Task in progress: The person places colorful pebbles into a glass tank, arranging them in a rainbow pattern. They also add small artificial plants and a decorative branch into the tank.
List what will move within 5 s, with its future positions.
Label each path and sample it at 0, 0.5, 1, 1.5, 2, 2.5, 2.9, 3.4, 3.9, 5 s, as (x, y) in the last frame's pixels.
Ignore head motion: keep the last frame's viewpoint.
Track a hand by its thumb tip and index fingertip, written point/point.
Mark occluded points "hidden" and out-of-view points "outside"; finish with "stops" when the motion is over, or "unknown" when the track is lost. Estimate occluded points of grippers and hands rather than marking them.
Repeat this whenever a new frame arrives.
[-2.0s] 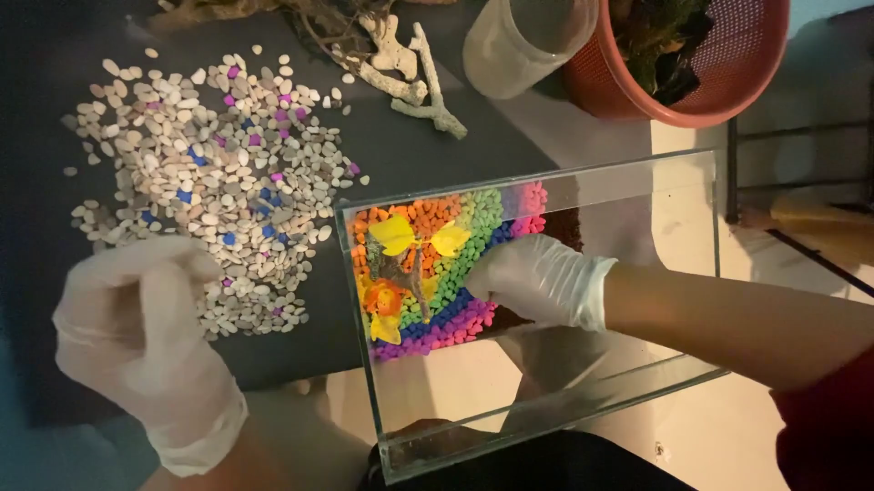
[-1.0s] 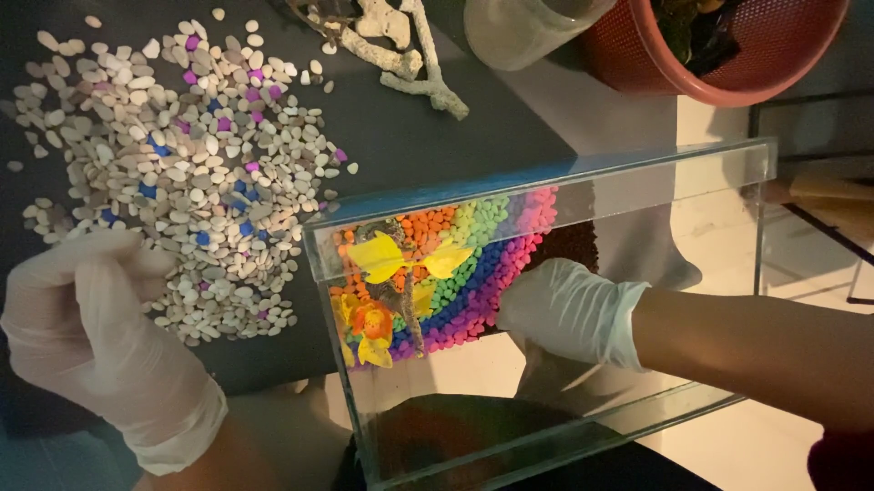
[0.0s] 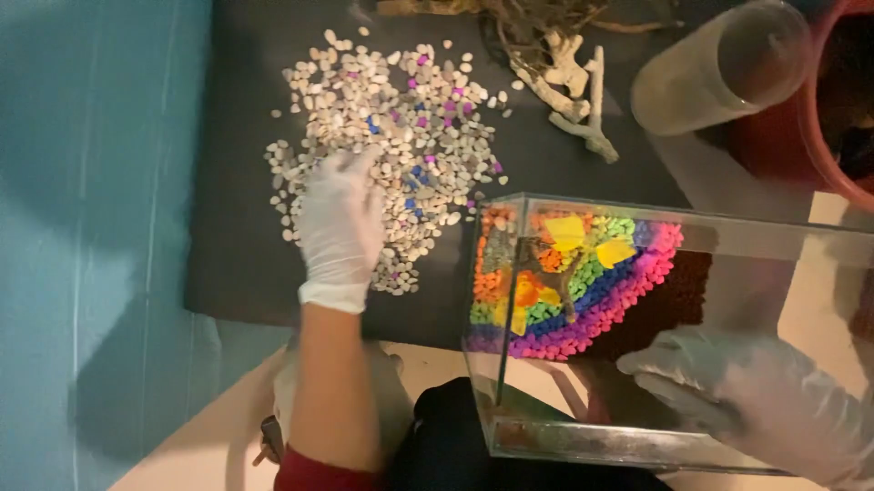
left hand: (373, 186)/(376, 143) (359, 175)/(350, 141) (414, 192)/(421, 169) (403, 182)/(411, 164) (403, 183)/(414, 164) (406, 182)/(417, 167) (403, 183)/(415, 167) (405, 183)/(417, 166) (405, 179)/(417, 161) (419, 231)/(498, 220)
right hand: (654, 389)/(627, 370) (705, 390)/(680, 353) (650, 331)/(621, 331) (614, 349)/(605, 330) (664, 317)/(640, 315) (625, 330)/(614, 321) (625, 346)/(622, 343) (631, 348)/(615, 339) (604, 371)/(601, 358) outside

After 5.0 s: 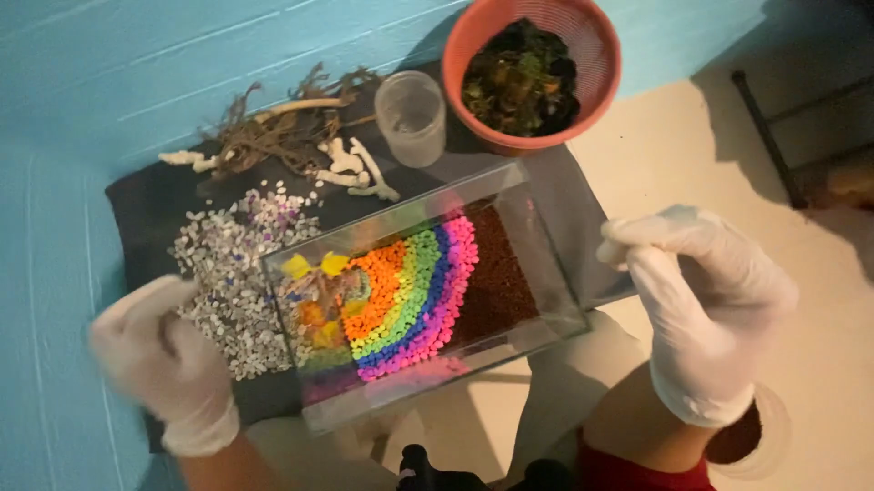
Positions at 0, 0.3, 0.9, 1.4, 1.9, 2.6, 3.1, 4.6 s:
left hand: (157, 308)/(192, 283) (432, 264)/(475, 247) (431, 261)/(464, 251) (454, 276)/(469, 255) (438, 248)/(470, 230) (434, 254)/(469, 239) (436, 267)/(469, 258) (456, 272)/(496, 262)
right hand: (631, 243)/(620, 233) (752, 142)/(723, 136) (719, 118)/(689, 122) (715, 122)/(690, 123) (716, 123)/(689, 126) (718, 125)/(689, 124) (719, 123)/(690, 126) (718, 128)/(700, 137)

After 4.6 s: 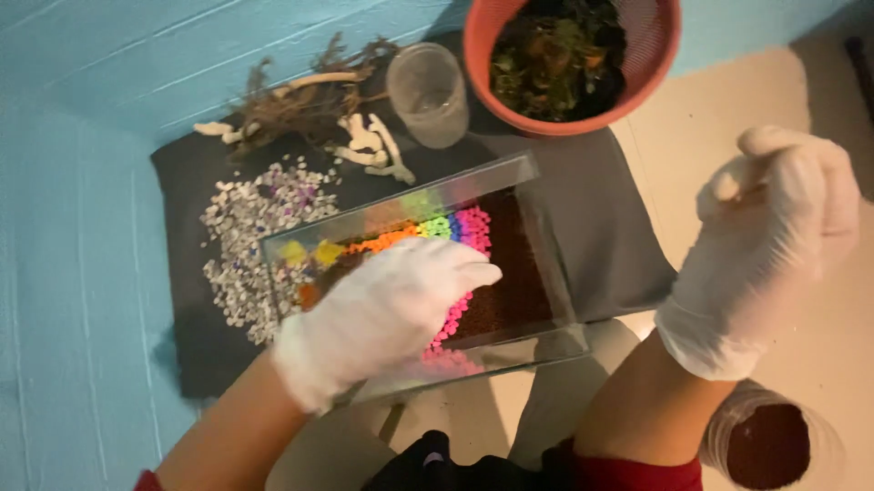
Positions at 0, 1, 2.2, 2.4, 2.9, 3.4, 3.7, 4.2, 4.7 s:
small purple pebble: hidden hidden hidden hidden hidden hidden (251, 267) (359, 318) (470, 244)
left hand: (449, 289)/(496, 280) (256, 267)/(262, 258) (263, 269)/(262, 243) (276, 269)/(272, 243) (288, 253)/(292, 251) (306, 250)/(305, 250) (259, 278)/(254, 270) (370, 331)/(359, 324) (346, 343)/(346, 327)
right hand: (782, 151)/(757, 160) (423, 264)/(415, 261) (431, 250)/(434, 252) (433, 251)/(436, 260) (416, 315)/(425, 293) (429, 298)/(440, 287) (444, 286)/(452, 284) (358, 339)/(348, 318) (473, 241)/(464, 247)

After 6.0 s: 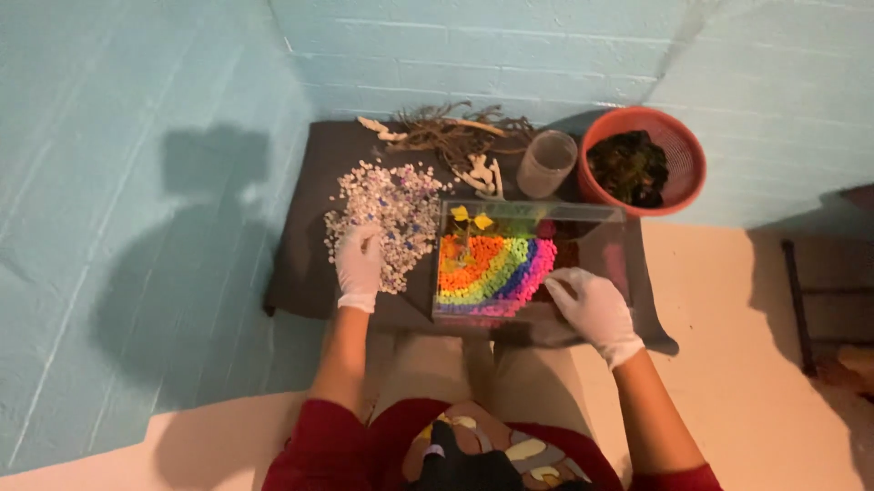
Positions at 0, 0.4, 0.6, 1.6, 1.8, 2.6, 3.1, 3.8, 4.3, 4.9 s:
left hand: (379, 236)/(377, 225) (401, 195)/(402, 197) (406, 195)/(405, 197) (523, 259)/(518, 242) (527, 260)/(519, 236) (485, 263)/(488, 250) (372, 199)/(373, 194) (399, 181)/(398, 180) (397, 186)/(384, 181) (443, 233)/(447, 228)
right hand: (547, 285)/(546, 277) (548, 273)/(549, 271) (548, 272)/(551, 269) (527, 252)/(523, 235) (521, 260)/(521, 251) (527, 282)/(520, 283) (534, 275)/(534, 271) (545, 264)/(545, 261) (543, 266)/(548, 270) (539, 267)/(541, 266)

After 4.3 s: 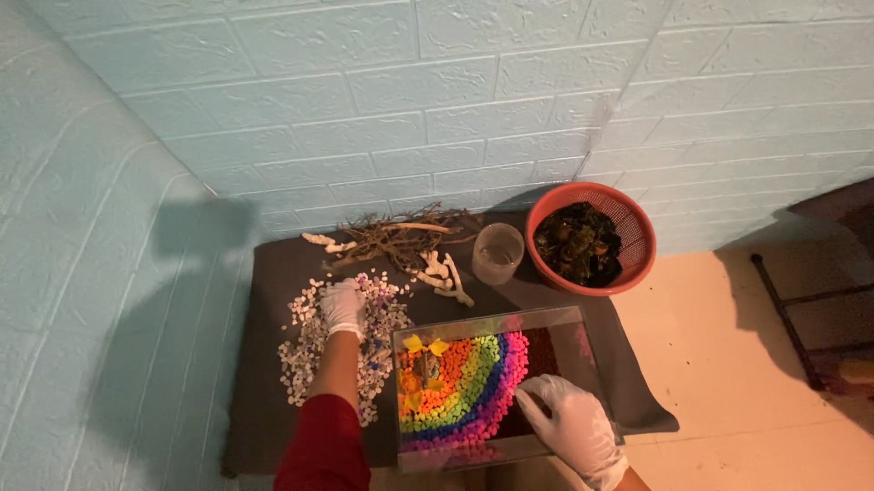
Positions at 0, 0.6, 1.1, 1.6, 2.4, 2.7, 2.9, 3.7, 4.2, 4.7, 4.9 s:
small purple pebble: hidden (398, 385) (508, 394) hidden hidden hidden hidden hidden hidden hidden hidden
left hand: (359, 291)/(344, 290) (398, 395)/(402, 383) (503, 413)/(506, 399) (435, 407)/(434, 383) (390, 423)/(397, 398) (321, 395)/(316, 391) (336, 389)/(332, 387) (342, 382)/(326, 387) (358, 397)/(358, 389) (440, 408)/(440, 404) (428, 405)/(432, 401)
right hand: (517, 395)/(523, 395) (512, 402)/(514, 398) (504, 406)/(502, 389) (520, 339)/(520, 342) (515, 396)/(522, 389) (519, 398)/(529, 388) (520, 394)/(531, 385) (521, 401)/(526, 391) (470, 398)/(469, 391) (478, 395)/(473, 386) (496, 385)/(490, 387)

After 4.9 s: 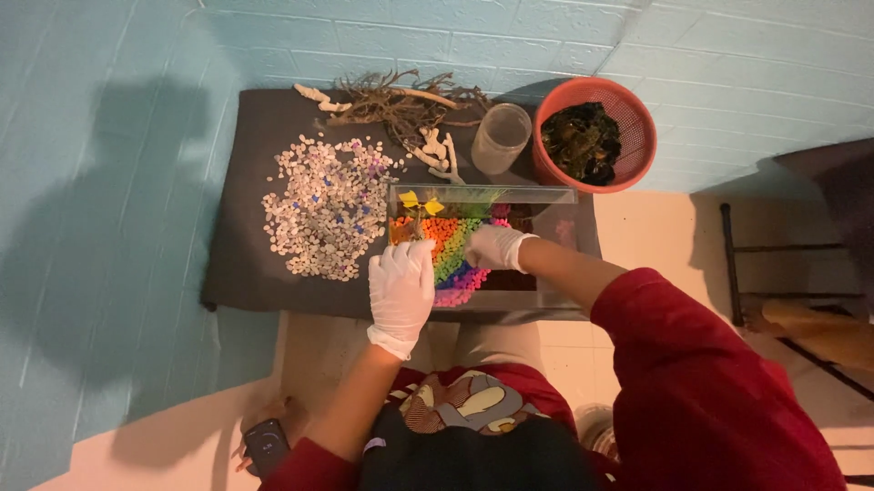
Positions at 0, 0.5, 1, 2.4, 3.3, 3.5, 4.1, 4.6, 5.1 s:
left hand: (428, 249)/(432, 247) (427, 249)/(432, 245) (426, 250)/(431, 244) (426, 256)/(429, 247) (340, 267)/(337, 268) (344, 264)/(338, 264) (339, 248)/(335, 248) (345, 235)/(341, 240) (337, 226)/(332, 227)
right hand: (477, 266)/(472, 268) (476, 268)/(467, 269) (456, 282)/(454, 278) (454, 261)/(463, 253) (477, 276)/(489, 274) stops

